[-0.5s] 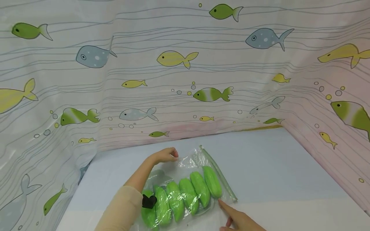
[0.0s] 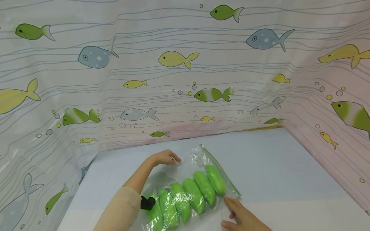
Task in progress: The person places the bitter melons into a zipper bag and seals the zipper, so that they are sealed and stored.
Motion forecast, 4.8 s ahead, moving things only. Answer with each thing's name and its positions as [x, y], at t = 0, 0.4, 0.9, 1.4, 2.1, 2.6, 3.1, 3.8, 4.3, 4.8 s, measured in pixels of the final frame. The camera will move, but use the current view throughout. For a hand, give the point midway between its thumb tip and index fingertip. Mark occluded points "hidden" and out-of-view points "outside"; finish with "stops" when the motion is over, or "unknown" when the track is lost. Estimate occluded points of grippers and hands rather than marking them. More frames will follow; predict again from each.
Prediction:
clear zipper bag of green bitter melons: [188, 191] [196, 192] [201, 193] [204, 194] [206, 194] [208, 194] stops
left hand: [174, 163] [173, 171] [174, 180] [174, 183] [174, 189] [175, 192] [174, 193] [173, 196] [175, 189] [179, 178]
right hand: [221, 211] [229, 200] [234, 189] [234, 184] [234, 180] [234, 176] [233, 177] [233, 178] [234, 178] [231, 171]

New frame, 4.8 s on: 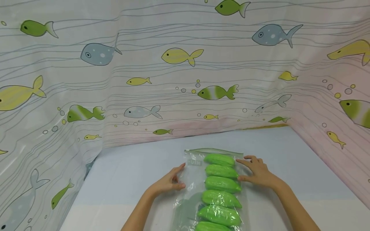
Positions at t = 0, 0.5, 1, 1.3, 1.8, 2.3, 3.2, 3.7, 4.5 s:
right hand: [235, 170] [228, 158] [218, 153] [217, 153] [217, 156] [218, 154] stops

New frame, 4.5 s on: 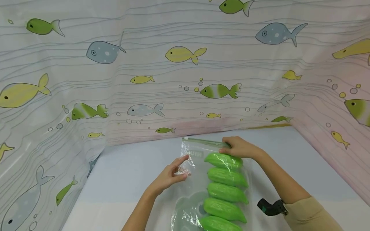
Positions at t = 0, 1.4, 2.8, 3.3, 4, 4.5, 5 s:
left hand: [185, 166] [228, 230] [229, 229] [228, 227] [186, 165] [216, 194] [232, 226]
right hand: [219, 151] [222, 163] [223, 156] [220, 154] [221, 150] [219, 151] [220, 159]

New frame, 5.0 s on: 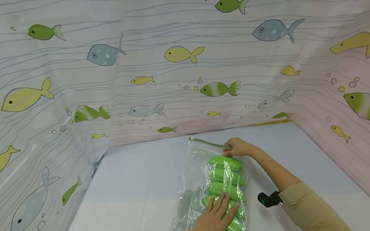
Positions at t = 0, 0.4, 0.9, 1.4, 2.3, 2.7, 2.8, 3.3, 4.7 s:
clear zipper bag of green bitter melons: [213, 187] [214, 189] [216, 189] [215, 188] [214, 188] [215, 188] [215, 188] [215, 187] [210, 167]
left hand: [235, 221] [231, 211] [180, 150] [182, 152] [186, 151] [186, 149] [186, 149] [184, 148] [166, 130]
right hand: [222, 156] [230, 153] [247, 155] [244, 161] [237, 153] [240, 148] [241, 147] [237, 151] [246, 126]

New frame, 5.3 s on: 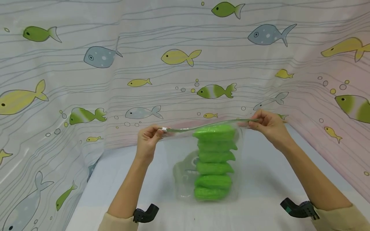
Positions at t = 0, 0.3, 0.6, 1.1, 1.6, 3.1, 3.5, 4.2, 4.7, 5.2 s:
left hand: [160, 131] [161, 128] [161, 128] [160, 131] [157, 134] [157, 138] [156, 139] stops
right hand: [247, 124] [247, 122] [247, 122] [248, 122] [247, 122] [208, 130] [175, 140] [160, 138] [167, 139] [179, 139]

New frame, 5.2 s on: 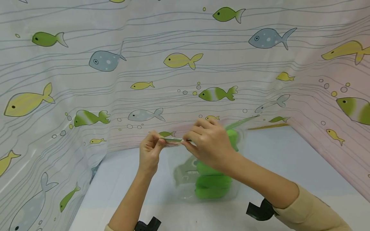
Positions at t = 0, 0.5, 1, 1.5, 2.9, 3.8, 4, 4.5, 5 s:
left hand: [159, 143] [159, 144] [158, 144] [157, 145] [154, 145] [153, 146] [153, 146] [152, 147] [148, 147]
right hand: [181, 141] [188, 141] [195, 140] [204, 137] [230, 130] [245, 126] [248, 126] [251, 130] [242, 134]

